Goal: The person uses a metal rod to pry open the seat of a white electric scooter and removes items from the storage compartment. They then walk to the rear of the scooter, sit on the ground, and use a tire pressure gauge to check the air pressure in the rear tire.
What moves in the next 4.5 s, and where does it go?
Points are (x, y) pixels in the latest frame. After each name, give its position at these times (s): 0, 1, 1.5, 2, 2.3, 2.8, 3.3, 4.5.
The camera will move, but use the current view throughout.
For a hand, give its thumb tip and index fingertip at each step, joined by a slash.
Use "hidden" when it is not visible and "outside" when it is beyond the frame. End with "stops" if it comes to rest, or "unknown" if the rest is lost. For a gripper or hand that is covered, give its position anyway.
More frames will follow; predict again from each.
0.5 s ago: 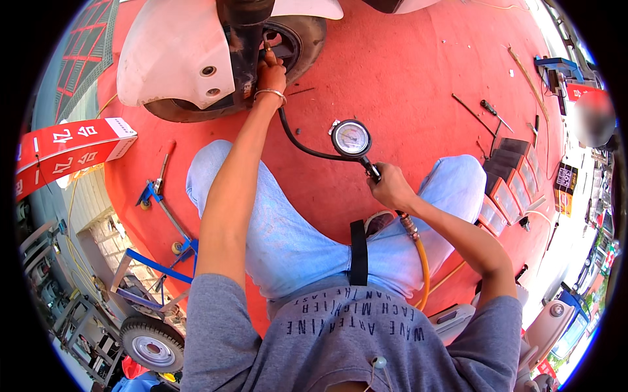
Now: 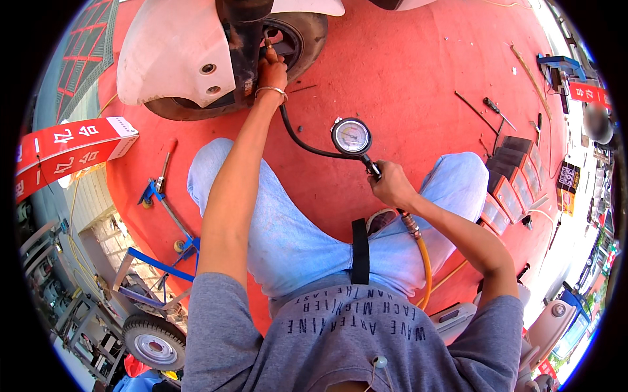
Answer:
tire pressure gauge with air hose: (357, 148) (357, 149) (357, 150) (362, 146) (374, 134) (373, 128) (375, 128) (370, 133)
left hand: (271, 46)/(279, 59) (271, 47)/(279, 60) (270, 47)/(278, 60) (271, 46)/(283, 59) (324, 85)/(323, 92) (297, 131)/(290, 128) (271, 52)/(275, 52) (262, 40)/(274, 40)
right hand: (372, 175)/(374, 175) (367, 178)/(373, 178) (369, 178)/(372, 177) (374, 176)/(373, 173) (382, 162)/(382, 160) (383, 156)/(386, 152) (384, 154)/(385, 151) (378, 159)/(377, 154)

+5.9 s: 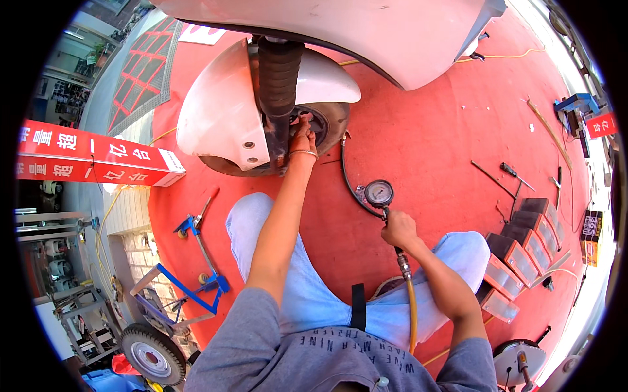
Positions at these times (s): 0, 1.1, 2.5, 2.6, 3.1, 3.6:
tire pressure gauge with air hose: (383, 203) (385, 203) (386, 194) (380, 208) (374, 276) (328, 378)
left hand: (300, 115)/(304, 116) (299, 115)/(312, 118) (381, 194)/(390, 201) (379, 211)/(391, 217) (364, 277)/(378, 287) (353, 383)/(393, 373)
right hand: (389, 226)/(390, 223) (390, 226)/(391, 222) (386, 236)/(399, 214) (377, 255)/(398, 227) (359, 312)/(380, 299) unknown

